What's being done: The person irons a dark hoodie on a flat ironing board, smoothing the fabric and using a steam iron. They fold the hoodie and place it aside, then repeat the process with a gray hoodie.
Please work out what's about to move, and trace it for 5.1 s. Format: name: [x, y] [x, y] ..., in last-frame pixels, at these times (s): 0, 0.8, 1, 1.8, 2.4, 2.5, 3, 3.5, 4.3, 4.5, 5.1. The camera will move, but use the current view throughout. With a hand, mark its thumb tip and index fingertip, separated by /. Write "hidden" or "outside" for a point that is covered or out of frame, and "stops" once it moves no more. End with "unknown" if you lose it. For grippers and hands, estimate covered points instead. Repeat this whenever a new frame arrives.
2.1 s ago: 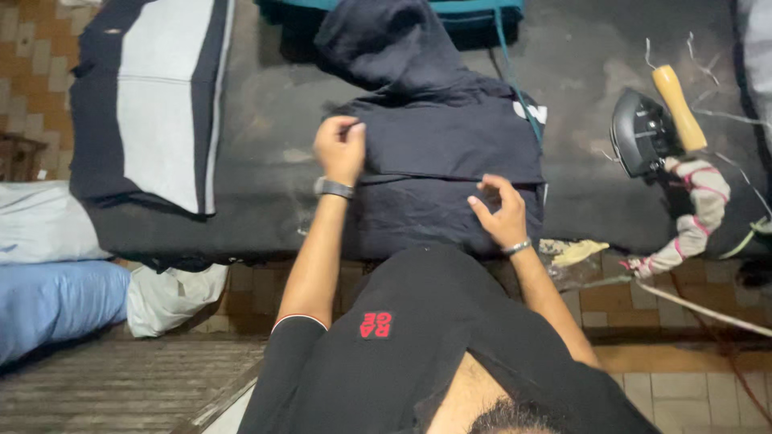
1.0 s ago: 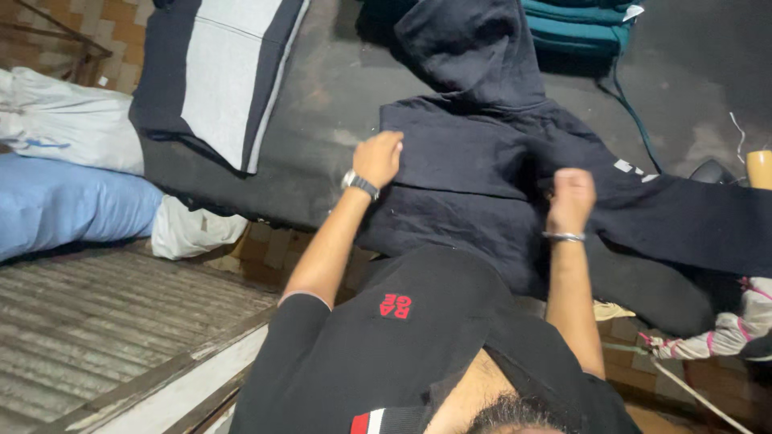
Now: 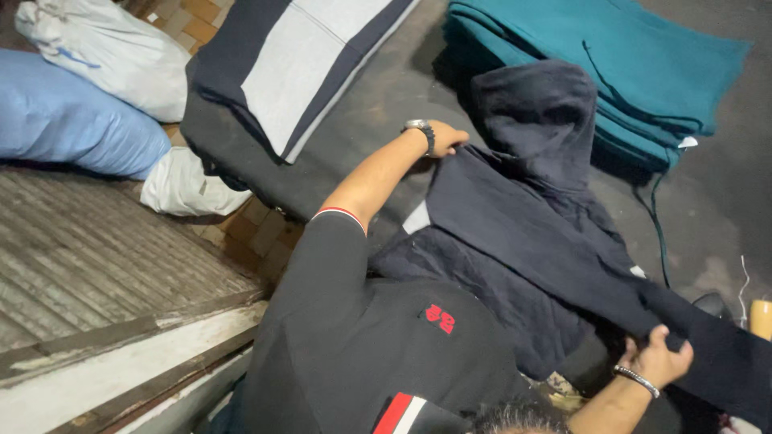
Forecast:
dark navy hoodie with gray chest panel: [513, 241] [535, 247] [520, 241] [537, 259] [555, 273] [566, 276] [521, 233] [499, 233] [512, 244] [508, 242] [501, 264]
left hand: [454, 153]/[462, 144] [518, 188]/[546, 202] [493, 186]/[498, 180] [546, 265]/[559, 228] [583, 293]/[601, 255] [580, 283]/[602, 251] [474, 188]/[508, 189] [419, 182]/[436, 179] [521, 239]/[530, 211] [485, 252]/[490, 235] [414, 208]/[423, 195]
right hand: [664, 320]/[689, 320] [561, 288]/[586, 277] [534, 273]/[561, 257] [658, 343]/[690, 344] outside [745, 391]/outside [634, 245]/[637, 246] [615, 257]/[635, 262] [599, 251]/[618, 249] [562, 190]/[581, 178] [486, 293]/[488, 296]

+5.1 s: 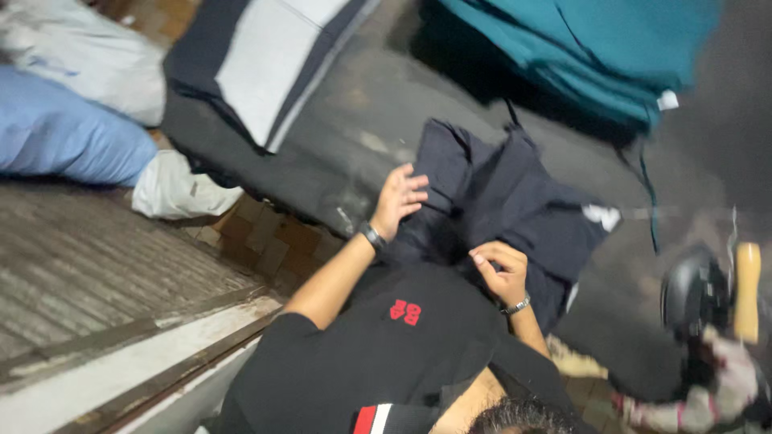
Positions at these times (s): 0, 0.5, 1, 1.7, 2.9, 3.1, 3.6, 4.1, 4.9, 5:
dark navy hoodie with gray chest panel: [495, 223] [494, 216] [491, 216] [483, 227] [480, 216] [477, 216] [483, 211] stops
left hand: [405, 180]/[413, 169] [458, 248]/[469, 223] [458, 225]/[478, 206] [471, 211]/[485, 203] [459, 155]/[450, 133] [454, 149]/[445, 140] [463, 149]/[452, 133] [482, 201]/[486, 172] [476, 233]/[495, 174] [474, 232]/[494, 174]
right hand: [483, 248]/[486, 251] [489, 263]/[506, 255] [479, 257]/[497, 253] [489, 235]/[507, 225] [561, 200]/[574, 210] [558, 195]/[568, 208] [579, 194]/[573, 203] [510, 203]/[543, 188] [484, 240]/[525, 193] [484, 240]/[524, 192]

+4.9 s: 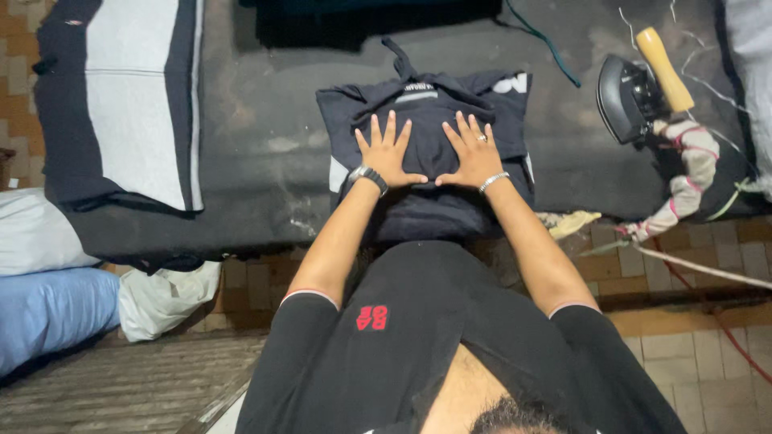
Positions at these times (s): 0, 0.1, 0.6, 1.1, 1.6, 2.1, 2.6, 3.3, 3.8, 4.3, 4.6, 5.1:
steam iron with wooden handle: [637, 93] [637, 93] [637, 93] [615, 74] [495, 90] [604, 59] [443, 102] [297, 119] [477, 88] [588, 88] [606, 45] [648, 72]
left hand: [424, 179]/[408, 115] [422, 178]/[408, 116] [313, 224]/[311, 222] [338, 229]/[333, 232] [353, 201]/[354, 199] [351, 203]/[354, 201] [336, 204]/[340, 204] [323, 225]/[318, 228] [342, 227]/[336, 228] [343, 232]/[336, 233] [330, 231]/[336, 240] [335, 237]/[332, 241]
right hand: [435, 179]/[444, 115] [436, 180]/[443, 115] [593, 140]/[631, 117] [617, 76]/[646, 59] [511, 84]/[517, 62] [629, 53]/[640, 39] [476, 93]/[481, 73] [324, 93]/[320, 85] [499, 80]/[501, 67] [605, 65]/[608, 62] [618, 41]/[641, 13] [491, 158]/[506, 123]

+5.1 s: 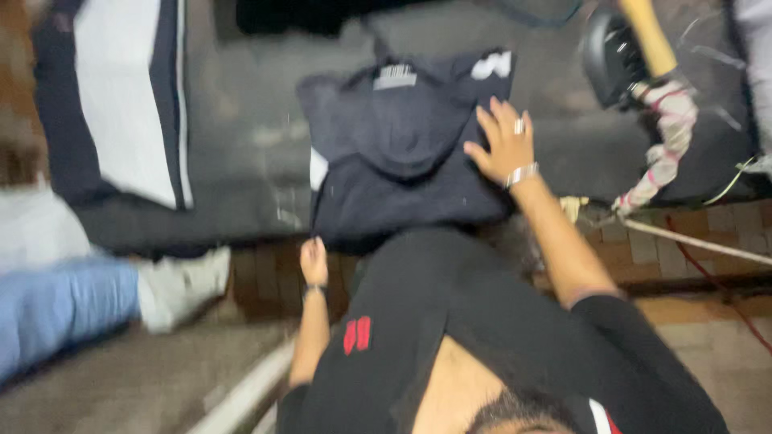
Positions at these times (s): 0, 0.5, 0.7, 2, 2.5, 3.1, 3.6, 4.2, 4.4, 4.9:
dark navy hoodie with gray chest panel: [408, 147] [385, 176] [387, 175] [407, 171] [403, 180] [415, 116] [419, 117] [416, 124] [413, 123] [428, 104]
left hand: [321, 237]/[319, 240] [338, 261]/[330, 268] [344, 269]/[330, 275] [307, 220]/[308, 204] [298, 217]/[296, 209] [319, 132]/[315, 131] [323, 127]/[316, 107] [316, 182]/[314, 188] [320, 171]/[326, 187] [263, 101]/[282, 96]
right hand: [468, 156]/[481, 119] [468, 245]/[486, 243] [470, 250]/[481, 250] [516, 212]/[512, 198] [512, 212]/[507, 205] [508, 116]/[521, 107] [510, 148]/[530, 136] [507, 153]/[519, 148] [503, 132]/[505, 138] [580, 78]/[555, 74]

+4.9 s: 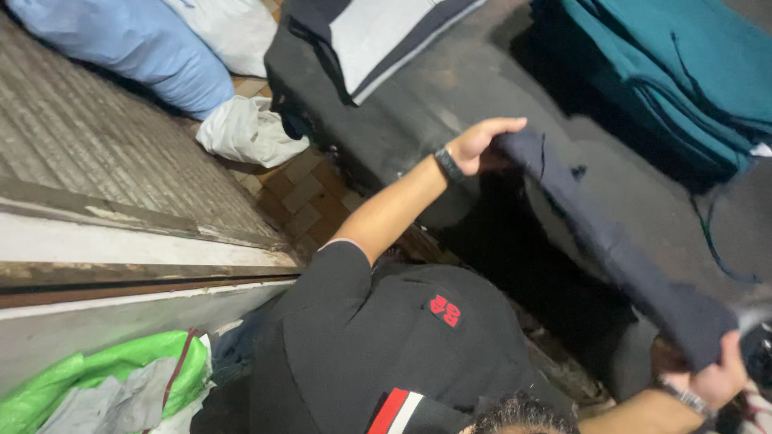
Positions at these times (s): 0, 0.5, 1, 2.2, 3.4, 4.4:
dark navy hoodie with gray chest panel: [603, 235] [602, 208] [609, 198] stops
steam iron with wooden handle: [757, 350] [757, 350] outside [648, 244] [602, 99] [632, 150]
left hand: [521, 117]/[532, 127] [497, 153]/[496, 163] [475, 162]/[472, 164] [468, 161]/[464, 159] [473, 168]/[474, 160] [430, 148]/[428, 142]
right hand: [734, 341]/[717, 318] [657, 312]/[667, 312] [761, 347]/outside [646, 271]/[660, 265] [598, 120]/[614, 116] [612, 174]/[624, 167]

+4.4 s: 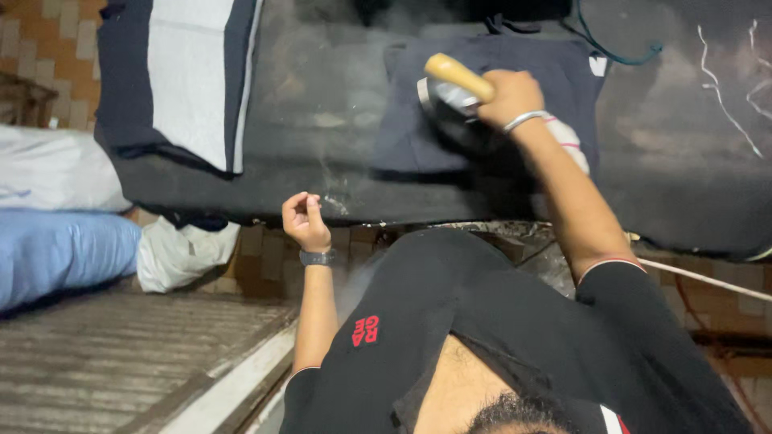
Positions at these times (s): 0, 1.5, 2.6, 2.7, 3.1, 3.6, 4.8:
steam iron with wooden handle: [461, 106] [721, 149] [721, 149] [721, 149] [721, 149] [677, 121] [628, 178]
left hand: [311, 199]/[305, 195] [525, 191]/[524, 165] [354, 134]/[370, 131] [350, 147]/[364, 146] [431, 137]/[424, 114] [479, 171]/[476, 138] [452, 163]/[449, 146]
right hand: [471, 110]/[475, 95] [569, 192]/[590, 199] [584, 181]/[581, 152] [577, 192]/[575, 162] [688, 156]/[748, 128] [653, 127]/[680, 111] [591, 189]/[607, 183]

